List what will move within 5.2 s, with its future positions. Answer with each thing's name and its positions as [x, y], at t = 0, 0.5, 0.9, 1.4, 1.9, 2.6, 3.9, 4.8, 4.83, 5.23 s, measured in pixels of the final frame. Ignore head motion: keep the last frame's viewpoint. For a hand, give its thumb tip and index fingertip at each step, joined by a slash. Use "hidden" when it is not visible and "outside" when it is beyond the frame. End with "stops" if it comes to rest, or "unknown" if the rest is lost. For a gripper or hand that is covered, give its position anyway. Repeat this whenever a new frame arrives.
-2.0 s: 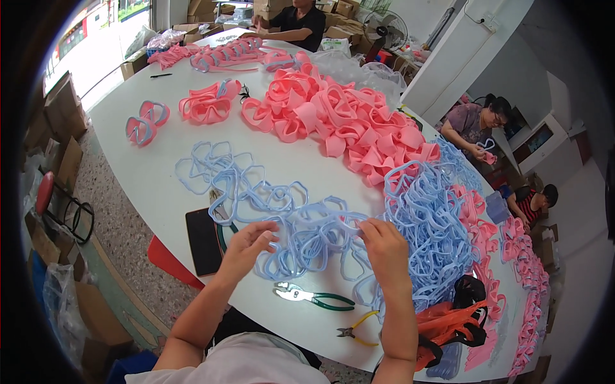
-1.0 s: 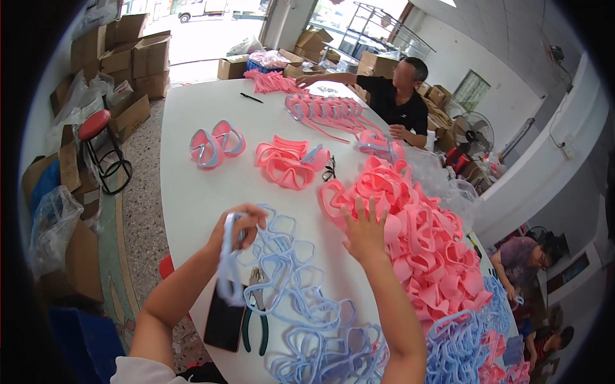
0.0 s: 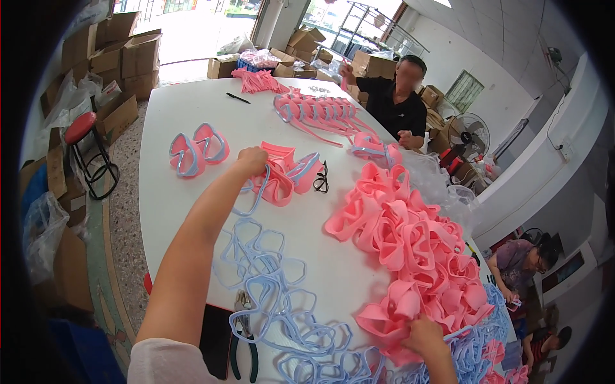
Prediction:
light blue goggle frame: [250, 190] [285, 216] [343, 332] [323, 327] [309, 260] [322, 245] [259, 177] [300, 199] [293, 196] [282, 229]
bunch of pink mask skirts: [392, 320] [392, 335] [394, 347] [397, 365] [389, 372] [389, 372] hidden hidden hidden hidden
stack of pink mask skirts: [276, 173] [332, 198] [402, 330] [384, 322] [378, 327] [368, 328] stops
pink silicone mask skirt: hidden hidden [313, 220] [313, 220] [315, 211] [336, 270] stops
black eyeglasses: [321, 178] [321, 178] [321, 178] [321, 178] [321, 178] [320, 182] [234, 142] [238, 153] stops
pink and blue diving mask: [306, 172] [306, 172] [306, 172] [306, 172] [306, 172] [306, 172] [306, 172] [295, 164] [289, 162] [293, 167]
left hand: [258, 166]/[259, 162] [308, 183]/[328, 177] [388, 317]/[404, 287] [372, 308]/[385, 290] [318, 225]/[312, 218] [331, 216]/[329, 205] [254, 144]/[247, 153] [289, 171]/[278, 161] [285, 170]/[274, 159] [257, 201]/[266, 204]
right hand: [405, 340]/[407, 327] [400, 360]/[409, 347] [409, 377]/[422, 362] [391, 346]/[397, 330] [399, 343]/[407, 334] [383, 369]/[410, 341] [398, 370]/[413, 350] [406, 371]/[416, 356] [406, 371]/[415, 356] [396, 364]/[409, 348]

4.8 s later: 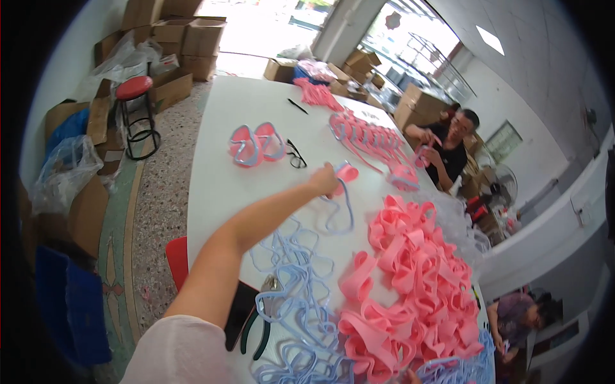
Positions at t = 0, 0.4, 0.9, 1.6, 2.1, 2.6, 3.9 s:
light blue goggle frame: [337, 206] [331, 229] [314, 311] [342, 371] [347, 383] [339, 365] outside
pink silicone mask skirt: hidden hidden [372, 340] [361, 378] [353, 380] [344, 365] outside
left hand: [337, 183]/[329, 170] [318, 201]/[323, 206] [295, 279]/[304, 279] [324, 344]/[330, 350] [330, 364]/[332, 363] [321, 352]/[324, 337] [321, 381]/[334, 365]
right hand: [396, 380]/[407, 369] [392, 367]/[406, 356] [381, 334]/[387, 333] outside/[379, 377] outside [372, 369]/[377, 366] outside/[360, 383]

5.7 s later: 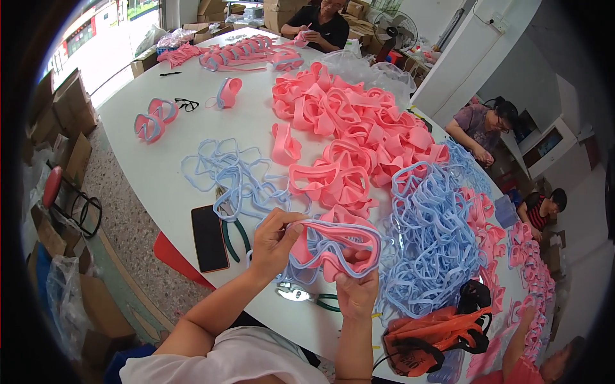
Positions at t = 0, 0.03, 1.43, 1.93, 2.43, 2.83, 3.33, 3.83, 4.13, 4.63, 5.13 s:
light blue goggle frame: [332, 246] [333, 246] [341, 256] [341, 252] [340, 253] [342, 255] [345, 258] [341, 249] [344, 247] [345, 248] [350, 250]
pink silicone mask skirt: [332, 248] [333, 248] [341, 258] [341, 254] [340, 255] [343, 257] [345, 260] [342, 254] [344, 252] [345, 253] [350, 254]
left hand: [301, 225]/[304, 218] [301, 225]/[305, 218] [309, 238]/[311, 229] [310, 237]/[314, 225] [309, 244]/[320, 228] [312, 252]/[324, 234] [325, 245]/[329, 234] [318, 236]/[321, 225] [319, 235]/[321, 223] [321, 237]/[324, 226] [322, 235]/[328, 226]
right hand: [337, 275]/[356, 253] [336, 274]/[355, 255] [348, 275]/[357, 259] [346, 280]/[355, 252] [344, 277]/[356, 249] [345, 271]/[354, 248] [356, 278]/[363, 247] [365, 283]/[361, 253] [319, 280]/[335, 251] [325, 269]/[338, 251] [335, 268]/[341, 248]

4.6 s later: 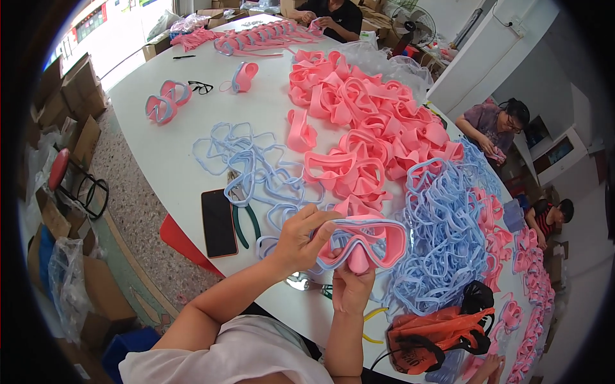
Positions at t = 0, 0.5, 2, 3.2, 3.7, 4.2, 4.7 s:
light blue goggle frame: [359, 240] [364, 242] [354, 251] [352, 268] [329, 300] [278, 308] [320, 285]
pink silicone mask skirt: [359, 245] [364, 247] [353, 255] [353, 274] [328, 305] [279, 311] [318, 289]
left hand: [336, 227]/[340, 216] [338, 225]/[343, 217] [333, 238]/[342, 224] [334, 289]/[352, 240] [311, 318]/[312, 285] [270, 327]/[258, 283] [299, 299]/[298, 247]
right hand: [337, 261]/[351, 243] [347, 260]/[354, 240] [382, 263]/[397, 234] [365, 259]/[371, 244] [371, 296]/[371, 285] [353, 321]/[357, 306] [450, 375]/[461, 371]

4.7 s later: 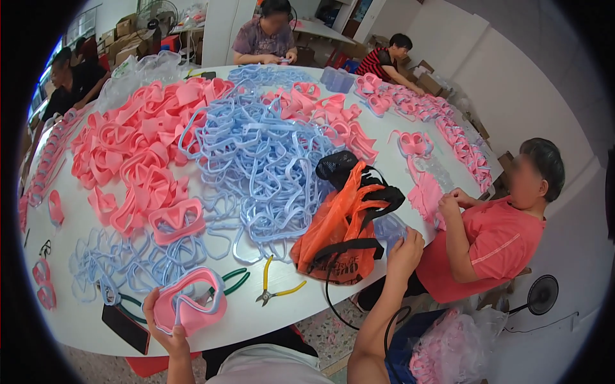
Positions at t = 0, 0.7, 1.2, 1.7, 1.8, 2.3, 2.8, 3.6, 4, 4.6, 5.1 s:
light blue goggle frame: [187, 299] [186, 292] [185, 291] [195, 291] [199, 285] [193, 268] [196, 269] [206, 284] [201, 264] [198, 273] [190, 272]
pink silicone mask skirt: [190, 302] [189, 297] [188, 296] [197, 296] [201, 290] [196, 269] [199, 271] [209, 288] [201, 268] [199, 276] [191, 275]
clear mask lens: [394, 230] [410, 227] [427, 209] [260, 248] [214, 272] [195, 266] [196, 269] [204, 281] [199, 262] [197, 270] [189, 269]
left hand: [177, 325]/[154, 289] [176, 318]/[153, 285] [176, 316]/[153, 285] [198, 315]/[165, 284] [204, 307]/[167, 277] [212, 288]/[164, 259] [214, 290]/[175, 271] [216, 308]/[193, 296] [200, 288]/[162, 258] [198, 279]/[194, 270] [185, 272]/[184, 270]
right hand: [399, 239]/[406, 227] [409, 229]/[414, 220] [426, 211]/[425, 196] [248, 252]/[240, 234] [229, 266]/[212, 248] [216, 269]/[192, 255] [216, 267]/[191, 257] [210, 284]/[199, 260] [213, 267]/[210, 250] [206, 270]/[208, 257] [216, 272]/[212, 257]

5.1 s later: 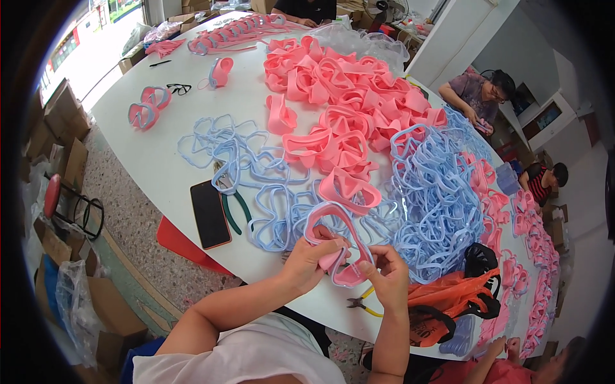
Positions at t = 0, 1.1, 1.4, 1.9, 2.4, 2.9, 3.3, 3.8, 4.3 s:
light blue goggle frame: [339, 244] [348, 227] [349, 240] [331, 243] [331, 244] [322, 259] [279, 229] [259, 226] [264, 226]
pink silicone mask skirt: [337, 247] [346, 231] [348, 244] [331, 248] [330, 251] [321, 263] [280, 235] [261, 232] [266, 232]
clear mask lens: [340, 241] [348, 224] [350, 237] [333, 240] [332, 242] [323, 255] [281, 227] [260, 222] [266, 222]
left hand: [340, 242]/[336, 238] [329, 219]/[331, 194] [325, 243]/[333, 203] [309, 262]/[323, 231] [310, 264]/[321, 234] [301, 273]/[311, 248] [268, 252]/[260, 216] [249, 249]/[238, 213] [253, 249]/[243, 214]
right hand: [361, 263]/[366, 249] [373, 249]/[378, 226] [379, 261]/[386, 234] [368, 275]/[377, 254] [366, 260]/[374, 246] [354, 264]/[356, 250] [401, 246]/[403, 238] [381, 216]/[381, 210] [429, 205]/[431, 194]

